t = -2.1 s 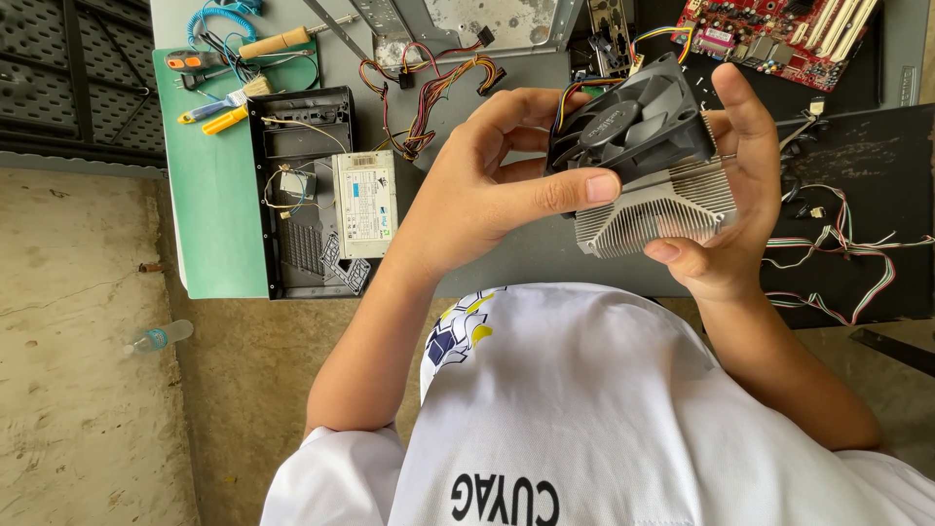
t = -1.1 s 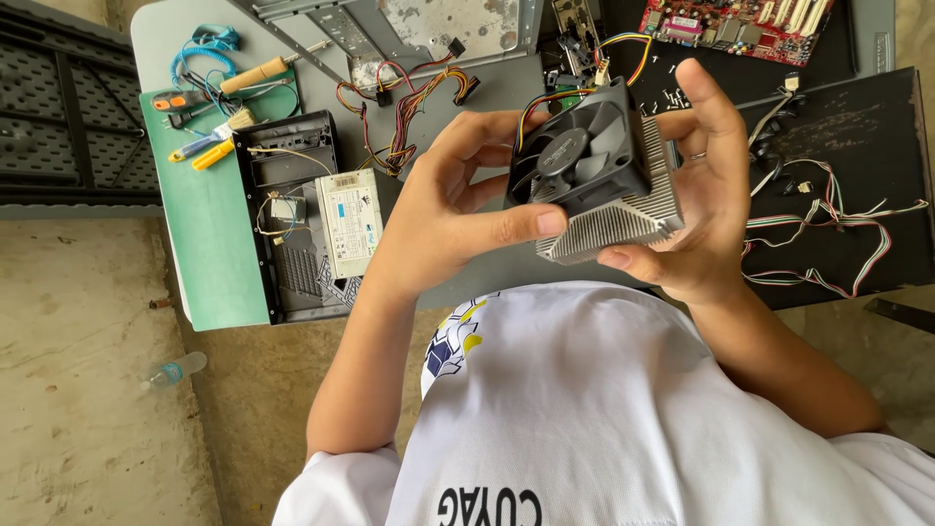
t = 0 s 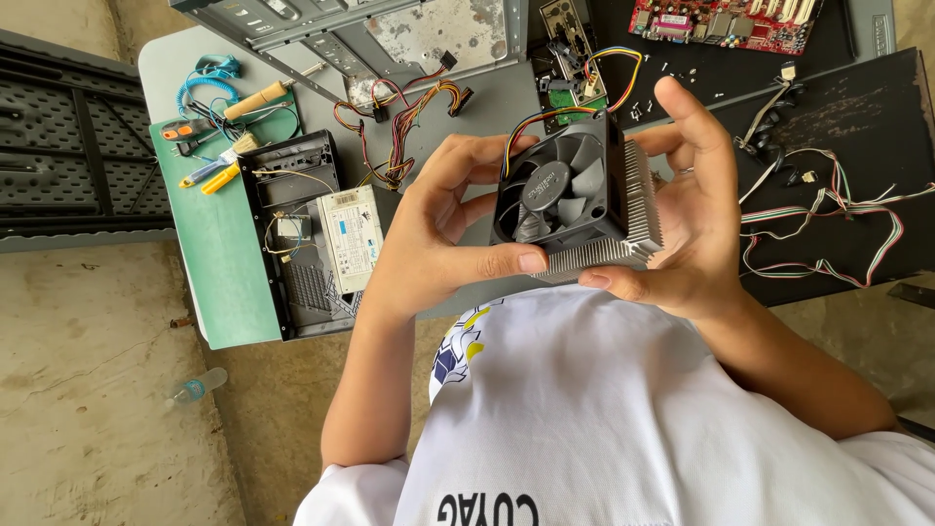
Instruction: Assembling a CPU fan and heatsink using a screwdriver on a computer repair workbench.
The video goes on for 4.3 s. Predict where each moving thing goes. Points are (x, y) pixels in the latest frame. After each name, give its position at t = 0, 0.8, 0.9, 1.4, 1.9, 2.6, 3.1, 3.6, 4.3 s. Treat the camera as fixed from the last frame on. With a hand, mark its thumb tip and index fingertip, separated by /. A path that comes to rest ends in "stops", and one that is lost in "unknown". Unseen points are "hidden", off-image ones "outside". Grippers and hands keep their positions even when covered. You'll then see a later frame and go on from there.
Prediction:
black CPU fan with aluminum heatsink: (573, 193) (574, 200) (574, 196) (568, 198) (568, 196) (567, 193) (561, 190) (538, 203) (531, 224)
left hand: (543, 261)/(529, 145) (555, 277)/(530, 153) (557, 273)/(532, 155) (542, 246)/(533, 166) (543, 236)/(533, 166) (542, 237)/(530, 164) (546, 245)/(532, 165) (544, 244)/(513, 177) (536, 251)/(512, 202)
right hand: (591, 273)/(671, 85) (595, 272)/(681, 92) (597, 268)/(685, 93) (584, 261)/(672, 111) (586, 253)/(666, 112) (589, 244)/(662, 107) (583, 244)/(651, 119) (573, 183)/(565, 170) (541, 221)/(546, 195)

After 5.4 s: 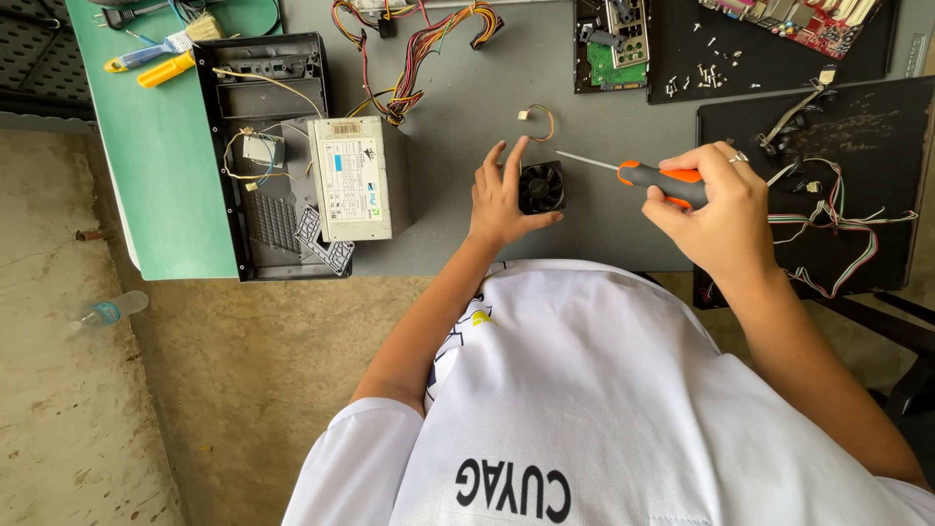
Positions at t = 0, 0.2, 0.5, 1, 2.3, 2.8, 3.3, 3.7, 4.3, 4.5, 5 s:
orange and gray screwdriver: (643, 175) (639, 180) (633, 180) (612, 169) (593, 174) (582, 191) (602, 175) (607, 168) (629, 167) (620, 170) (603, 166)
left hand: (562, 220)/(524, 143) (557, 218)/(547, 158) stops
right hand: (660, 191)/(670, 171) (649, 189)/(660, 175) (641, 183)/(651, 168) (618, 170)/(627, 152) (593, 166)/(612, 146) (596, 187)/(612, 158) (619, 161)/(619, 118) (619, 159)/(638, 129) (621, 143)/(659, 126) (630, 178)/(627, 140) (617, 172)/(610, 136)

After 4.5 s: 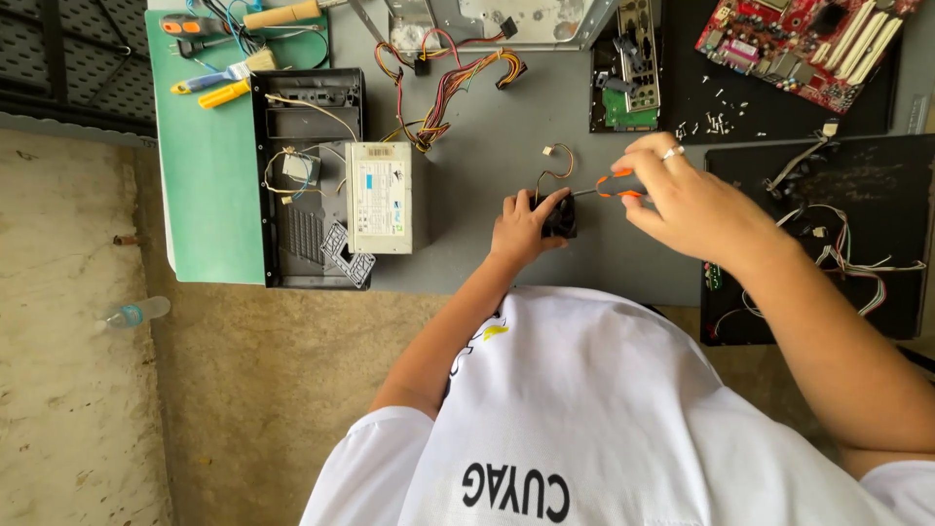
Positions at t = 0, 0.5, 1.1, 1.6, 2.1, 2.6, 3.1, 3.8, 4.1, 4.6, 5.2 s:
right hand: (634, 207)/(632, 173) (621, 201)/(616, 169) (615, 201)/(630, 173) (621, 194)/(623, 151) (616, 184)/(650, 166) (605, 176)/(659, 178) (615, 187)/(650, 171) (607, 169)/(657, 182) (608, 184)/(632, 174) (612, 199)/(620, 173) (595, 194)/(630, 177)

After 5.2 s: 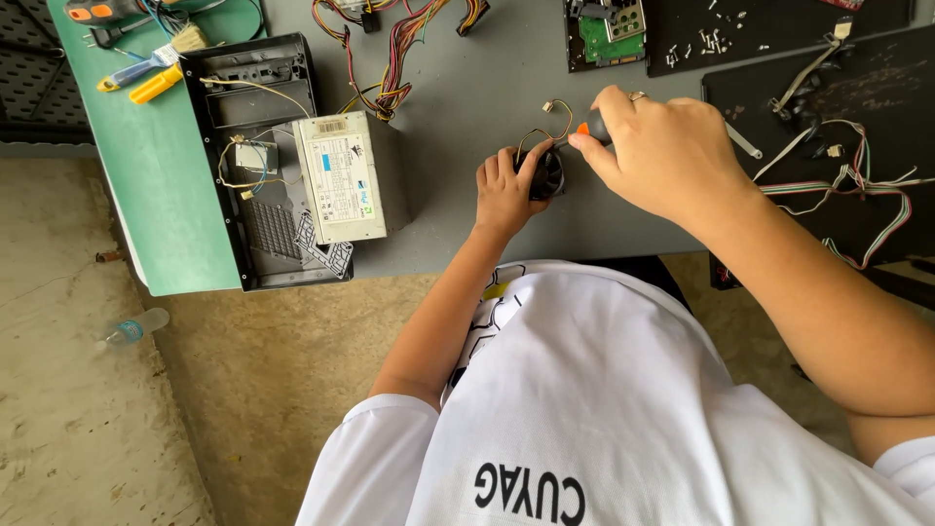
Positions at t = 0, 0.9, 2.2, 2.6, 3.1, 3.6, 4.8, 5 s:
orange and gray screwdriver: (587, 130) (641, 186) (603, 176) (601, 183) stops
right hand: (580, 138)/(618, 112) (652, 175)/(670, 156) (621, 185)/(618, 137) (614, 196)/(622, 157) (605, 183)/(665, 179) (616, 194)/(639, 161) (593, 200)/(606, 177) (604, 211)/(604, 171)

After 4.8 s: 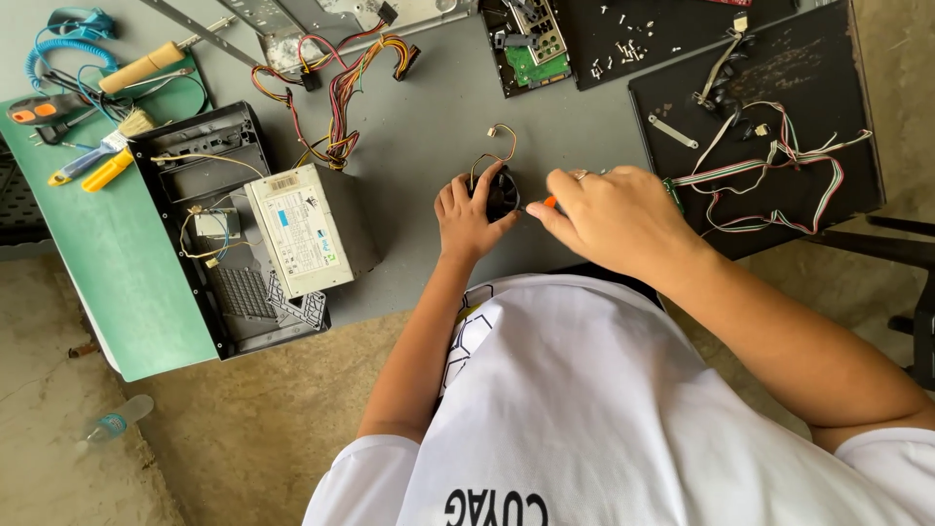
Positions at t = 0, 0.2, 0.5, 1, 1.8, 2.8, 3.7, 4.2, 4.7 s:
orange and gray screwdriver: (551, 203) (546, 201) (548, 210) (557, 203) (542, 204) (541, 204) (541, 202) (559, 204) (570, 211)
left hand: (519, 214)/(495, 164) (519, 215)/(495, 164) (519, 217)/(497, 165) (519, 217)/(496, 165) (520, 219)/(495, 163) (513, 232)/(509, 167) (509, 224)/(504, 163) (512, 241)/(504, 174) (511, 229)/(503, 172)
right hand: (543, 215)/(551, 191) (555, 224)/(548, 187) (559, 227)/(554, 198) (551, 216)/(576, 193) (560, 228)/(560, 187) (570, 209)/(544, 197) (535, 220)/(564, 192) (568, 215)/(567, 190) (584, 224)/(587, 187)

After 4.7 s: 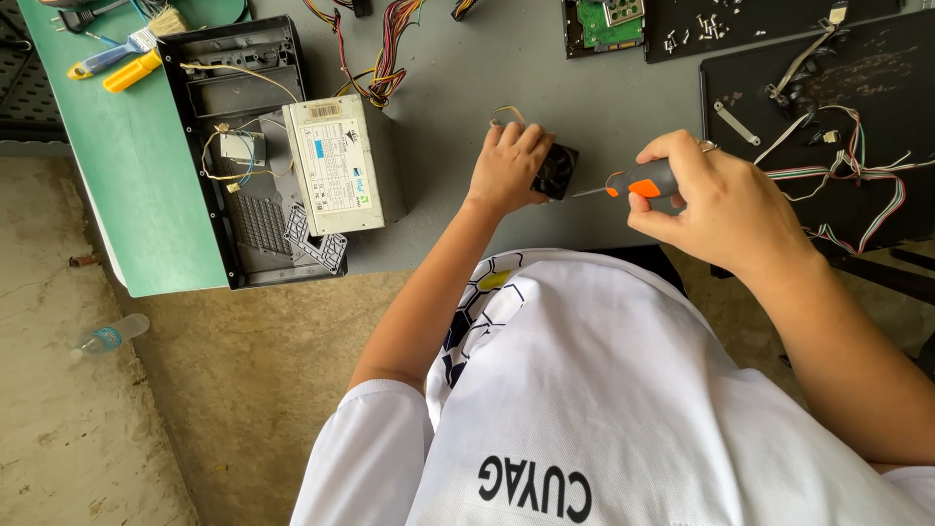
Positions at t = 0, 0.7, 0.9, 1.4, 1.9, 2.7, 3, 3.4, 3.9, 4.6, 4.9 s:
orange and gray screwdriver: (631, 183) (621, 172) (623, 164) (625, 169) (612, 173) (597, 194) (597, 192) (613, 191) (618, 179) (605, 190) (597, 204)
left hand: (546, 199)/(549, 136) (506, 109)/(504, 102) (515, 120)/(508, 101) (511, 137)/(500, 97) (476, 179)/(467, 132) (556, 183)/(578, 106) (540, 212)/(552, 128) (535, 200)/(542, 138) (538, 195)/(539, 139) stops
right hand: (644, 199)/(656, 159) (640, 192)/(637, 155) (636, 176)/(647, 139) (622, 176)/(653, 137) (617, 181)/(621, 127) (607, 216)/(588, 184) (606, 216)/(586, 182) (607, 194)/(653, 187) (614, 174)/(676, 176) (604, 196)/(676, 199) (615, 229)/(612, 200)

